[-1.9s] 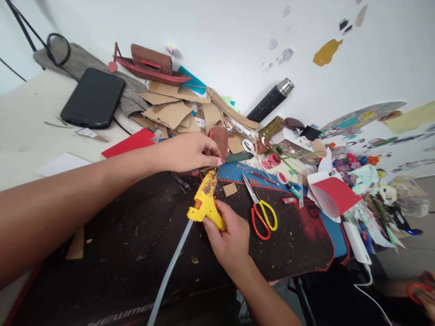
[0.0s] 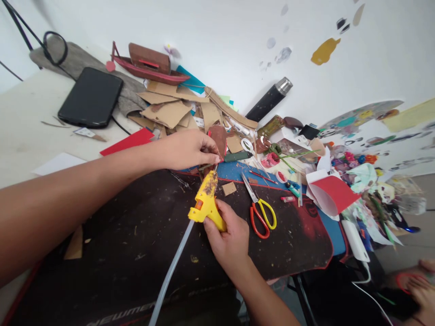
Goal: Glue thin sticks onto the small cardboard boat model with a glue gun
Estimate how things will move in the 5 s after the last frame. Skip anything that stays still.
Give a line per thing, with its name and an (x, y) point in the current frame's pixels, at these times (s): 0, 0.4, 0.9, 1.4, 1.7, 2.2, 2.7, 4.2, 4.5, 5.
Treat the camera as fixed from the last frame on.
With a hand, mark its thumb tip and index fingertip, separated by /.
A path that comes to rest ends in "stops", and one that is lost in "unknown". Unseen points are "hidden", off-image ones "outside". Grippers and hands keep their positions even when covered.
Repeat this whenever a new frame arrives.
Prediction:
yellow hot glue gun: (205, 201) (209, 201) (206, 213) (176, 238) (155, 236) (91, 243) (61, 237) (82, 233) stops
small cardboard boat model with stick frame: (216, 145) (217, 145) (216, 149) (215, 152) (216, 152) (216, 153) (214, 153) (213, 156) stops
left hand: (220, 160)/(216, 162) (218, 160)/(215, 162) (219, 161)/(215, 165) (218, 161)/(213, 166) (220, 164)/(213, 167) (216, 165)/(212, 167) (215, 162)/(208, 166) (214, 163)/(206, 165) (207, 139)/(202, 140) (203, 142)/(198, 135)
right hand: (208, 216)/(209, 203) (210, 217)/(211, 203) (207, 230)/(207, 205) (180, 256)/(182, 227) (160, 254)/(163, 225) (99, 255)/(106, 223) (71, 227)/(75, 213) (225, 167)/(219, 170) (226, 168)/(220, 171) (220, 171)/(216, 173)

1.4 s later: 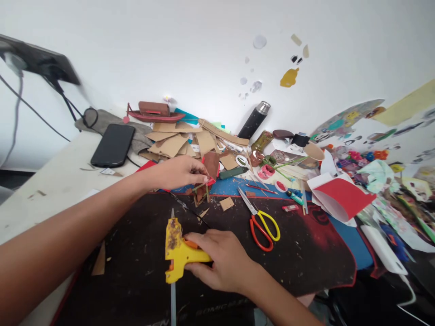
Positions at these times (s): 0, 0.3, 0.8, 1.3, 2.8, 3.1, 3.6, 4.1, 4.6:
yellow hot glue gun: (178, 253) (161, 252) (112, 259) (91, 255) (106, 251) stops
left hand: (209, 180)/(207, 184) (210, 182)/(207, 186) (208, 183)/(207, 186) (207, 181)/(204, 185) (206, 182)/(200, 184) (197, 164)/(196, 164) (197, 165)/(194, 160) (203, 174)/(198, 161) (201, 171)/(192, 153)
right hand: (183, 269)/(184, 242) (165, 268)/(168, 242) (117, 270)/(123, 243) (98, 246)/(101, 235) (218, 184)/(215, 187) (219, 185)/(215, 188) (215, 188)/(213, 190) (212, 186)/(209, 184) (216, 178)/(210, 181)

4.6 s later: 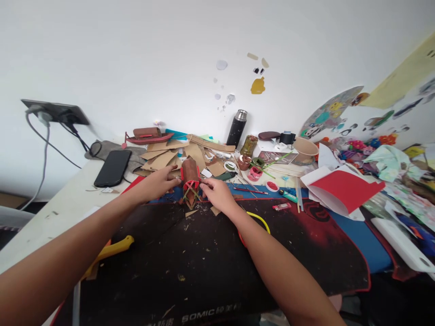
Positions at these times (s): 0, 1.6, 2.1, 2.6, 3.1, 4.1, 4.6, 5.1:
small cardboard boat model with stick frame: (190, 179) (192, 181) (190, 180) (164, 157) (152, 157) (155, 153) stops
left hand: (183, 179)/(179, 165) (197, 171)/(186, 168) (196, 173)/(187, 174) (167, 147)/(159, 152) (157, 147)/(149, 152) (160, 147)/(151, 155) unknown
right hand: (201, 184)/(196, 188) (204, 188)/(200, 185) (204, 190)/(199, 186) (204, 190)/(199, 187) (203, 192)/(199, 189) stops

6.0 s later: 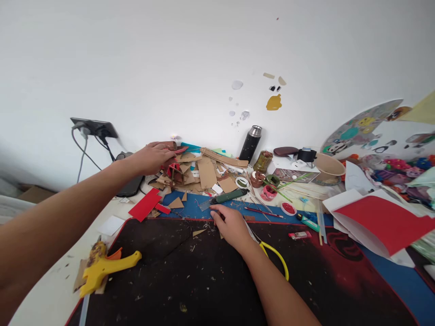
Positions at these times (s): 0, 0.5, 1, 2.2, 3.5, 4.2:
left hand: (162, 164)/(175, 159) (165, 172)/(175, 161) (166, 171)/(181, 153) (155, 160)/(160, 143) (177, 170)/(182, 153) (172, 173)/(181, 157)

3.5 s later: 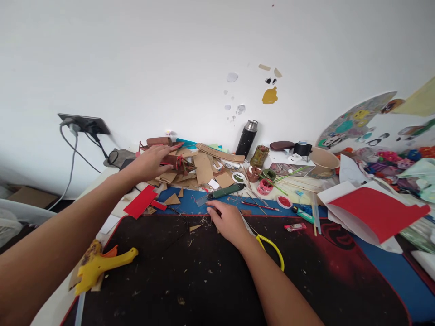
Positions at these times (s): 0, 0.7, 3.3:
left hand: (173, 166)/(177, 149) (168, 169)/(176, 153) (177, 158)/(176, 158)

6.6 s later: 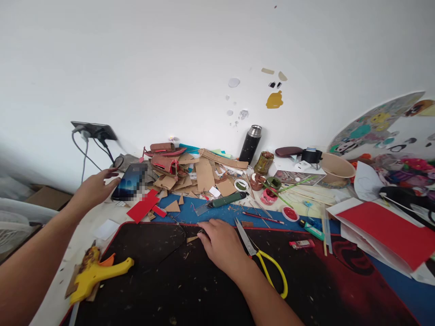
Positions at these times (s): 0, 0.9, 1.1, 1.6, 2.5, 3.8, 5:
yellow hot glue gun: (94, 274) (94, 274) (94, 274) (94, 274) (94, 274) (131, 210) (168, 204)
left hand: (121, 176)/(118, 170) (119, 168)/(116, 159) (108, 170)/(104, 162) (106, 177)/(110, 163) (82, 181)/(83, 169) (69, 248)/(70, 229) (159, 260)/(174, 246)
right hand: (200, 233)/(198, 226) (201, 231)/(197, 225) (201, 231)/(197, 225) (201, 231)/(197, 225) (171, 254)/(168, 245) (133, 221)/(134, 229) (171, 219)/(169, 219)

